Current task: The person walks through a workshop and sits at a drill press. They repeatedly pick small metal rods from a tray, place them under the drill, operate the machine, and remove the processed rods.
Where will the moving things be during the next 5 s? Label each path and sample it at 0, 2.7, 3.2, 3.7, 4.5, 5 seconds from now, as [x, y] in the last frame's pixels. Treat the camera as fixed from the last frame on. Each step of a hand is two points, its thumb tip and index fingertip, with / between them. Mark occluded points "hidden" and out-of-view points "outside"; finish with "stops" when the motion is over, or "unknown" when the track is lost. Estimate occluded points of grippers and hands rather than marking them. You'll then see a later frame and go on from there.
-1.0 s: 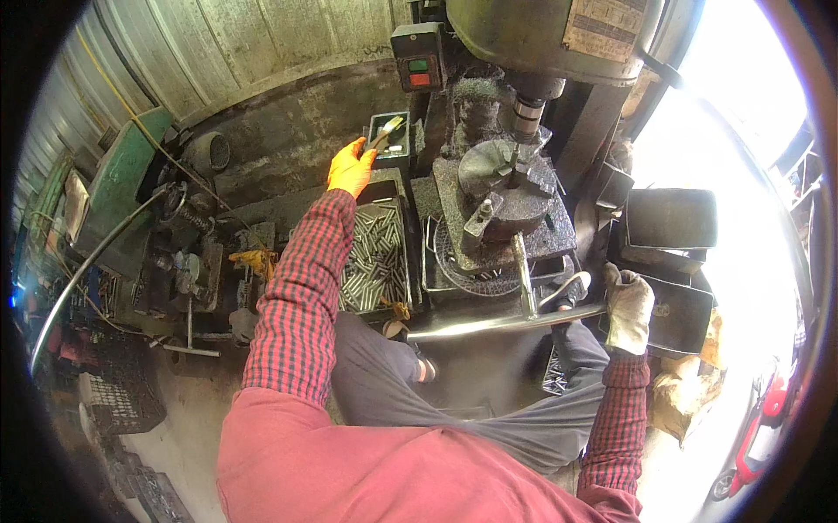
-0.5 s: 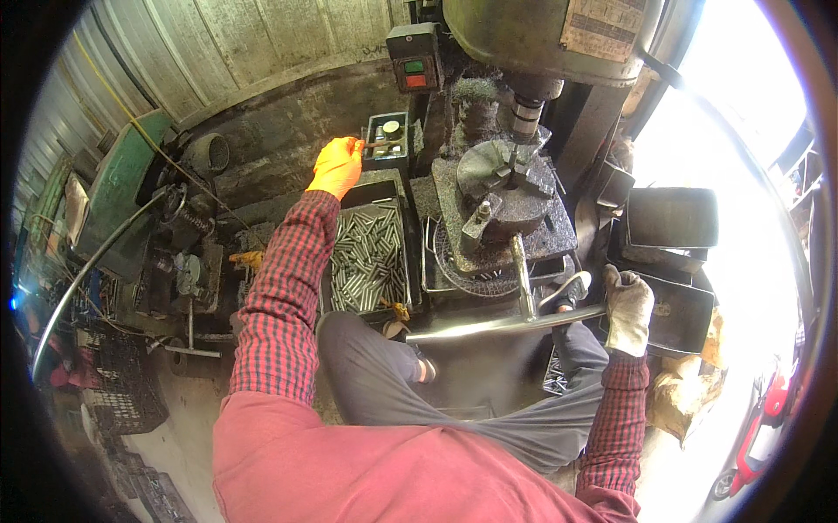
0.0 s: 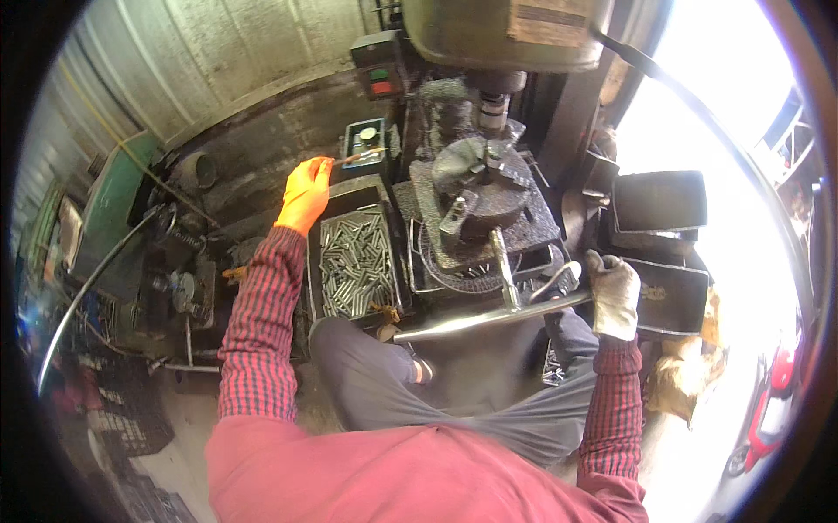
long steel drill press feed lever: [749, 170] hidden [712, 198] [702, 202] [690, 210] [701, 206]
left hand: [330, 161]/[332, 161] [335, 270]/[332, 271] stops

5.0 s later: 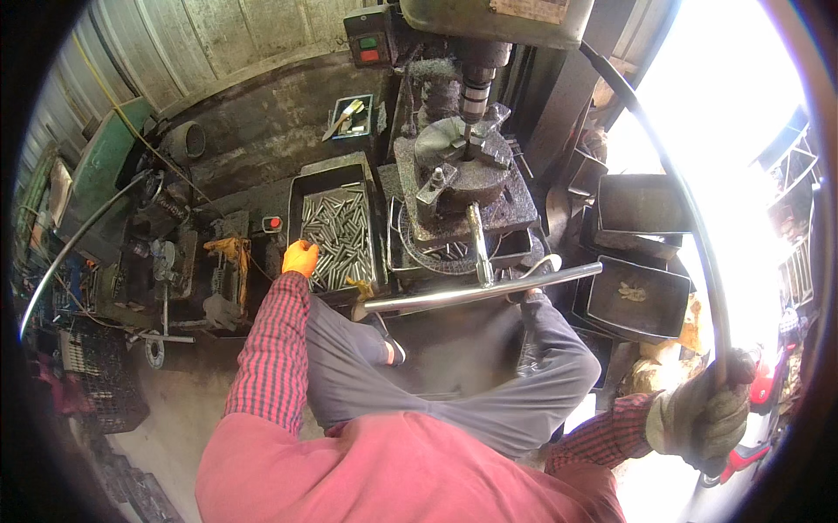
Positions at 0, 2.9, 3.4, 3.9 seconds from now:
long steel drill press feed lever: [683, 194] hidden [743, 171] [743, 171]
left hand: [316, 246]/[310, 247] [350, 257]/[347, 253] [344, 246]/[339, 244] [288, 218]/[296, 218]

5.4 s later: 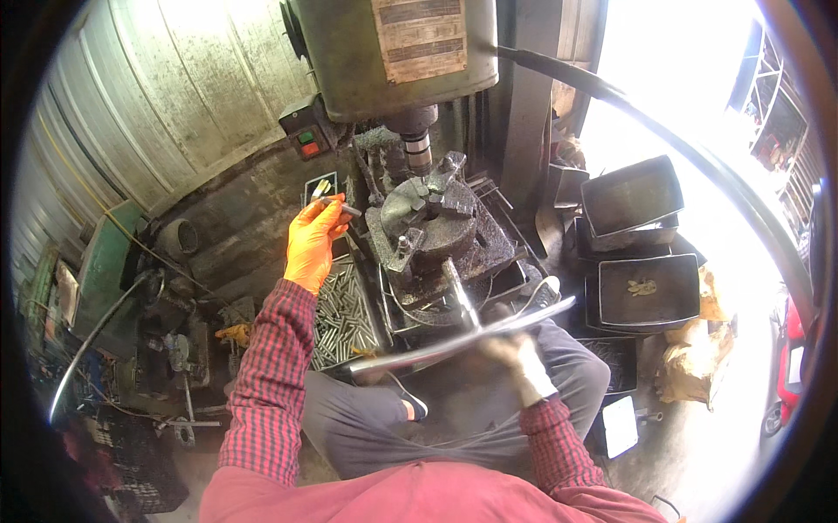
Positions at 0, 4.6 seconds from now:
long steel drill press feed lever: [707, 163] [669, 173]
steel T-handle chuck wrench: [467, 337] [488, 337]
small metal rod: [346, 208] [427, 203]
left hand: [334, 204]/[340, 197] [352, 328]/[356, 326]

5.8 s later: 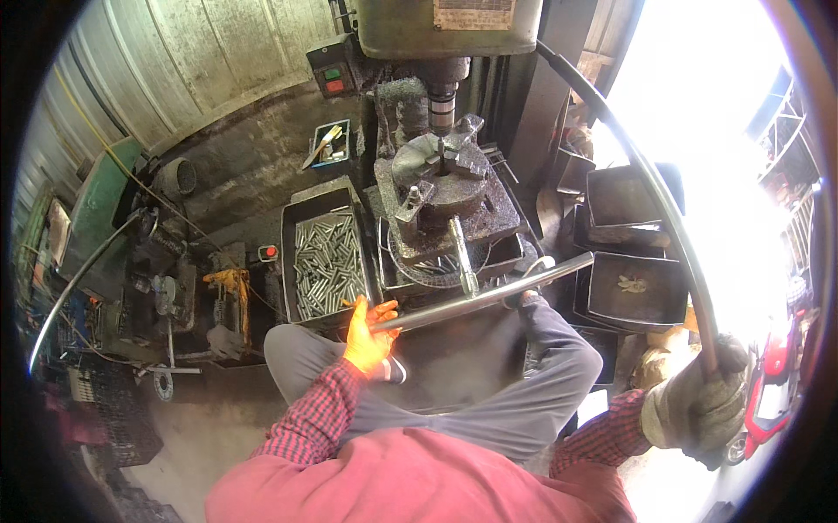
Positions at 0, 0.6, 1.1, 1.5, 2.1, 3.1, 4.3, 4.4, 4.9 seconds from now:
long steel drill press feed lever: [659, 190] [645, 189] [638, 194] [636, 193] [656, 188] [658, 185] [675, 178] [677, 178] [688, 178]
left hand: [354, 297]/[391, 304] [364, 306]/[384, 321] [366, 306]/[379, 321] [365, 305]/[381, 321] [367, 305]/[386, 319] stops
right hand: [736, 430]/[719, 415] [715, 418]/[693, 417] [704, 376]/[680, 397] [692, 378]/[678, 398] [730, 348]/[713, 382] [728, 345]/[712, 384] [756, 430]/[745, 415] [757, 430]/[747, 413] [770, 428]/[757, 407]

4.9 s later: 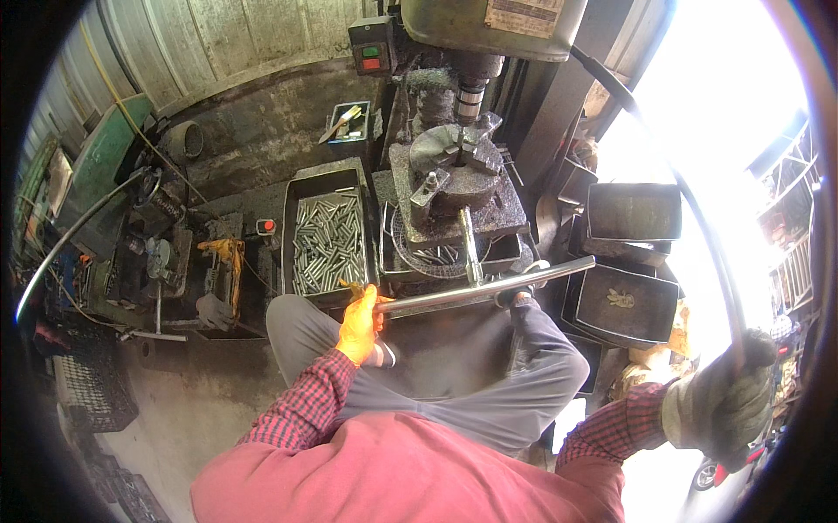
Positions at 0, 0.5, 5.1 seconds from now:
long steel drill press feed lever: [691, 199] [704, 193] [710, 155]
steel T-handle chuck wrench: [481, 289] [481, 289] [473, 264]
left hand: [369, 288]/[387, 302] [369, 289]/[387, 301] [459, 146]/[459, 144]
right hand: [750, 439]/[739, 418] [765, 430]/[764, 400] [421, 318]/[435, 265]

